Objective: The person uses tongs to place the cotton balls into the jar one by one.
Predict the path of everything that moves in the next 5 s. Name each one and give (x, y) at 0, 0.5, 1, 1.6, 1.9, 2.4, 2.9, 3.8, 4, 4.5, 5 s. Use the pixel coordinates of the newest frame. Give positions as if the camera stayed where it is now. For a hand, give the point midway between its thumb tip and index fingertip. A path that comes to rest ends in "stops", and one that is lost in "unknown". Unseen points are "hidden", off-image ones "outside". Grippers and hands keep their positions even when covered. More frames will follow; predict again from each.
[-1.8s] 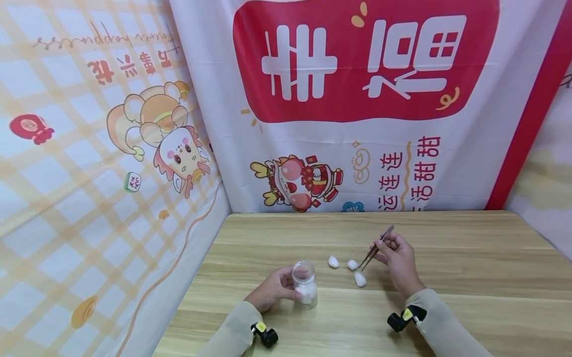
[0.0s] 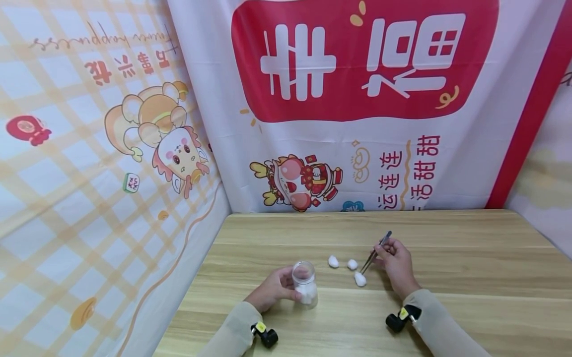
metal tweezers: (376, 252) (375, 253) (373, 254) (374, 254) (376, 255) (378, 251) (379, 248) (380, 240) (381, 238) (382, 233) (382, 230)
white cotton ball: (360, 280) (360, 280) (360, 281) (358, 284) (359, 283) (360, 278) (361, 274) (360, 264) (361, 261) (361, 256) (358, 253)
right hand: (373, 242) (371, 243) (370, 246) (370, 248) (372, 246) (375, 243) (375, 237) (378, 229) (379, 228) (381, 223) (381, 219)

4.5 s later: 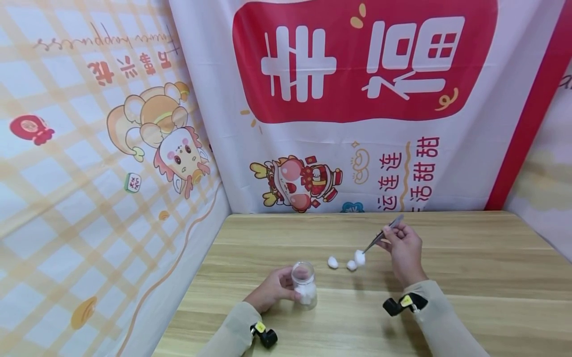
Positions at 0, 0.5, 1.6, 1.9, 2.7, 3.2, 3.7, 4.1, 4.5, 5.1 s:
metal tweezers: (382, 234) (381, 231) (372, 227) (368, 226) (359, 228) (350, 227) (343, 227) (336, 230) (329, 232) (323, 237)
white cotton ball: (360, 257) (358, 254) (349, 250) (346, 249) (339, 251) (332, 250) (322, 252) (317, 255) (310, 260) (304, 266)
right hand: (380, 223) (380, 220) (372, 216) (369, 215) (359, 216) (352, 214) (342, 216) (335, 219) (328, 222) (321, 227)

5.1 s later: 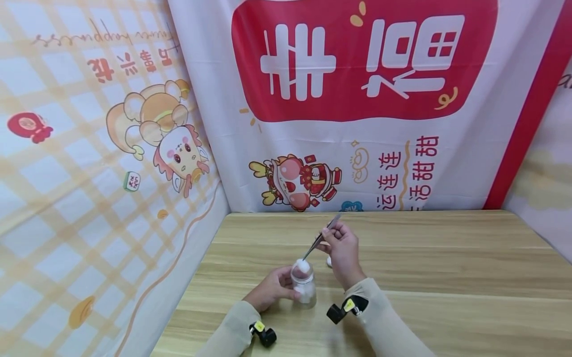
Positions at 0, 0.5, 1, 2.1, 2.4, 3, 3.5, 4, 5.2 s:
metal tweezers: (322, 236) (320, 238) (321, 240) (333, 237) (337, 238) (349, 239) (357, 243) (363, 239) (375, 241)
white cotton ball: (303, 265) (302, 268) (304, 285) hidden hidden hidden hidden hidden hidden
right hand: (320, 226) (319, 228) (320, 229) (332, 227) (337, 227) (347, 228) (356, 232) (361, 230) (375, 229)

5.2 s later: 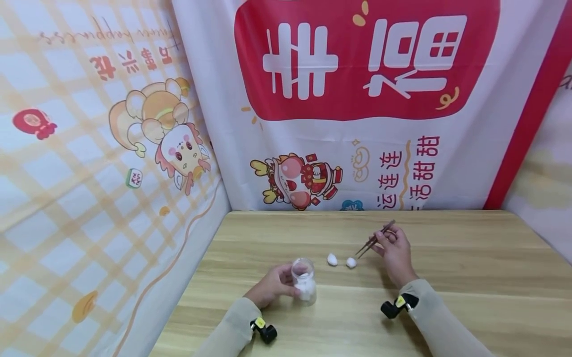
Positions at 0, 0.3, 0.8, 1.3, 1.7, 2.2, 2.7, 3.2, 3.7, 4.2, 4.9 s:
right hand: (375, 227) (375, 228) (373, 228) (370, 230) (367, 231) (363, 234) (365, 235) (369, 231) (371, 228) (371, 224) (369, 222)

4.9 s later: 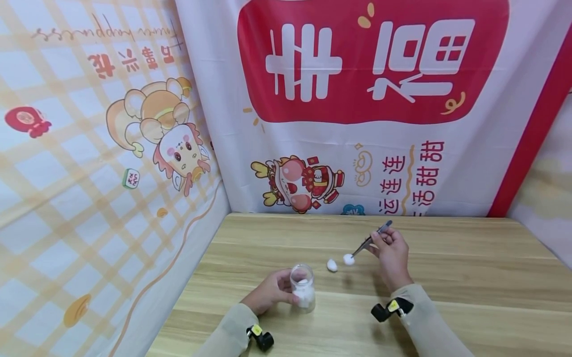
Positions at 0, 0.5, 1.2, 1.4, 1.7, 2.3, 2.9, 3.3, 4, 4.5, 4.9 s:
metal tweezers: (372, 238) (369, 237) (363, 235) (363, 235) (360, 234) (358, 231) (352, 231) (350, 233) (343, 233) (338, 234) (335, 235)
white cotton ball: (349, 259) (346, 258) (341, 257) (340, 257) (338, 257) (336, 255) (331, 254) (328, 256) (322, 257) (317, 259) (314, 261)
right hand: (370, 229) (368, 227) (363, 224) (362, 225) (360, 224) (358, 221) (353, 220) (350, 221) (343, 223) (339, 223) (334, 224)

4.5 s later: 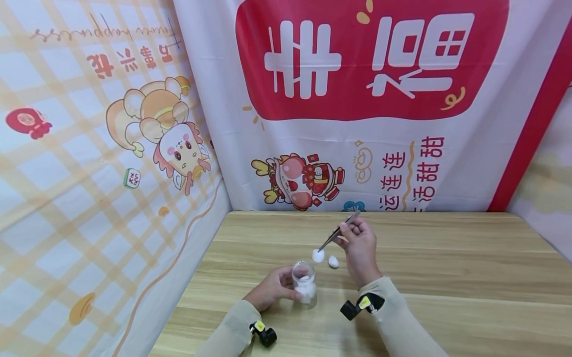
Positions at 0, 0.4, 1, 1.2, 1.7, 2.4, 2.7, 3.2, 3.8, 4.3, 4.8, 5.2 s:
metal tweezers: (339, 231) (335, 232) (329, 235) (327, 236) (324, 239) (327, 238) (330, 238) (336, 238) (340, 238) (348, 238) (354, 238) (356, 238)
white cotton ball: (318, 256) (315, 258) (310, 263) (307, 265) (305, 282) hidden hidden hidden hidden hidden hidden hidden
right hand: (339, 220) (335, 221) (328, 225) (325, 226) (324, 228) (328, 228) (331, 228) (336, 226) (340, 225) (347, 226) (354, 226) (356, 226)

